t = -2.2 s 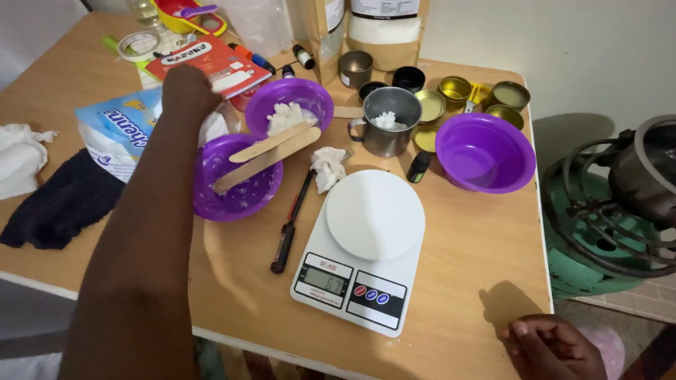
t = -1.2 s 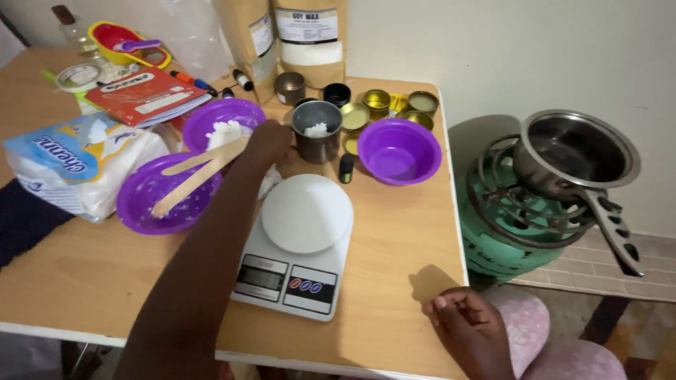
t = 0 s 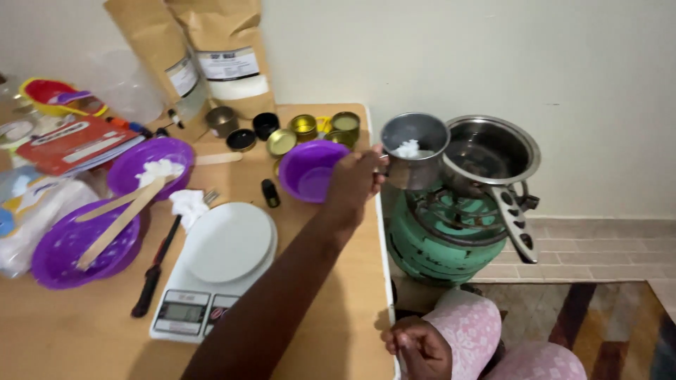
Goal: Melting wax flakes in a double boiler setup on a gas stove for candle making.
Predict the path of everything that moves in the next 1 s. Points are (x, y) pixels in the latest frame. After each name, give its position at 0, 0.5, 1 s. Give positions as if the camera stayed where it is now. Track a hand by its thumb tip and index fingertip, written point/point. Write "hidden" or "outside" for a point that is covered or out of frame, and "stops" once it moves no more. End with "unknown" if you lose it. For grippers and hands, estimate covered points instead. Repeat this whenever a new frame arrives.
metal mug with wax flakes: (413, 150) (448, 135) (466, 151)
steel saucepan: (489, 156) (489, 156) (498, 185)
left hand: (377, 151)/(387, 162) (415, 139)/(421, 140) (429, 153)/(435, 161)
right hand: (402, 339)/(399, 339) (542, 255)/(487, 255) (525, 254)/(513, 257)

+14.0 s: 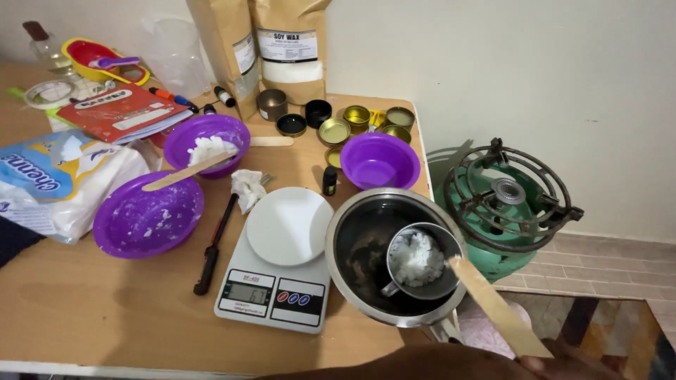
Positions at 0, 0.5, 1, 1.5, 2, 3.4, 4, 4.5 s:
metal mug with wax flakes: (424, 261) (424, 261) (432, 261) (439, 263) (438, 233) (435, 257) stops
wooden stirring stick: (501, 313) (547, 322) (555, 298) (553, 316) (520, 314) (498, 298) (507, 299) (494, 302)
left hand: outside (382, 240)/(369, 230) (403, 298)/(382, 277) (417, 303)/(394, 288) (416, 270)/(408, 261) (373, 252)/(402, 240) (369, 247)/(403, 237) (372, 252)/(401, 238)
right hand: (652, 333)/(621, 323) (588, 341)/(553, 328) (574, 311)/(545, 295) (554, 320)/(536, 305) (520, 320)/(503, 303) (498, 314)/(481, 294) (534, 317)/(536, 298) (507, 317)/(515, 309)

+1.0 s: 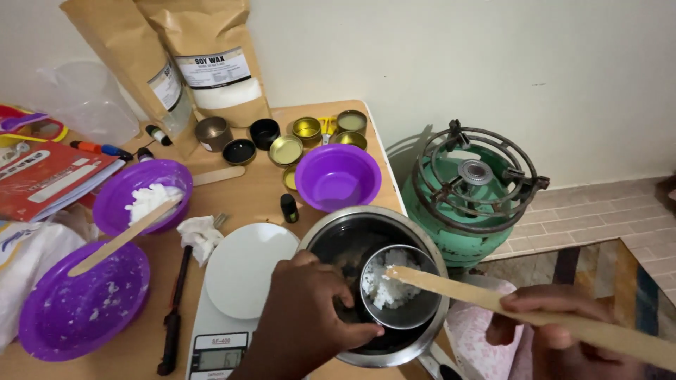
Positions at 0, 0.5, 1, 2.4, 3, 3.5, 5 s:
metal mug with wax flakes: (400, 286) (408, 284) (401, 255) (402, 280) (397, 278) (399, 281) (403, 287)
wooden stirring stick: (531, 311) (533, 328) (499, 332) (473, 320) (482, 318) (469, 328) (483, 329)
left hand: (374, 337)/(349, 316) (391, 337)/(365, 324) (383, 303)/(373, 294) (335, 290)/(364, 270) (329, 286)/(364, 267) (334, 290)/(363, 268) (338, 288)/(366, 274)
right hand: (553, 326)/(521, 307) (534, 335)/(514, 316) (500, 341)/(480, 321) (475, 340)/(456, 317) (513, 337)/(512, 312) (485, 343)/(492, 333) (492, 343)/(500, 339)

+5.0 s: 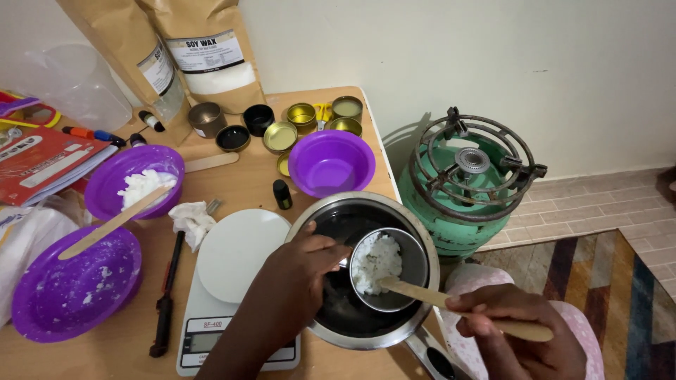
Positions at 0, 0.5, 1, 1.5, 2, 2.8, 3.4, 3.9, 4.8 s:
wooden stirring stick: (465, 308) (446, 297) (469, 311) (453, 310) (436, 297) (451, 311) (454, 302) (453, 296) (453, 316)
right hand: (474, 321)/(482, 317) (453, 328)/(464, 314) (495, 322)/(499, 314) (470, 327)/(473, 316) (446, 327)/(448, 315) (475, 325)/(474, 320) (462, 322)/(469, 313) (464, 321)/(469, 308) (481, 326)/(471, 308)

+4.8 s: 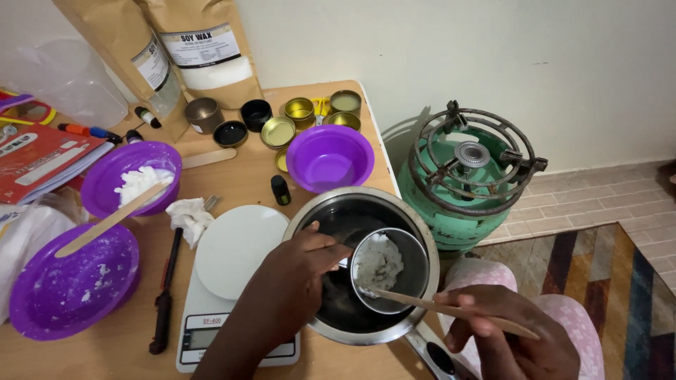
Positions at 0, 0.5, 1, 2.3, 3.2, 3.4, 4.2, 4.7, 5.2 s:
wooden stirring stick: (452, 311) (456, 305) (467, 303) (481, 314) (436, 305) (447, 300) (444, 321) (437, 320) (439, 304)
right hand: (481, 321)/(471, 304) (474, 323)/(460, 318) (485, 332)/(470, 321) (519, 340)/(499, 320) (453, 343)/(448, 325) (470, 339)/(462, 315) (472, 345)/(452, 330) (465, 346)/(448, 329) (454, 339)/(447, 322)

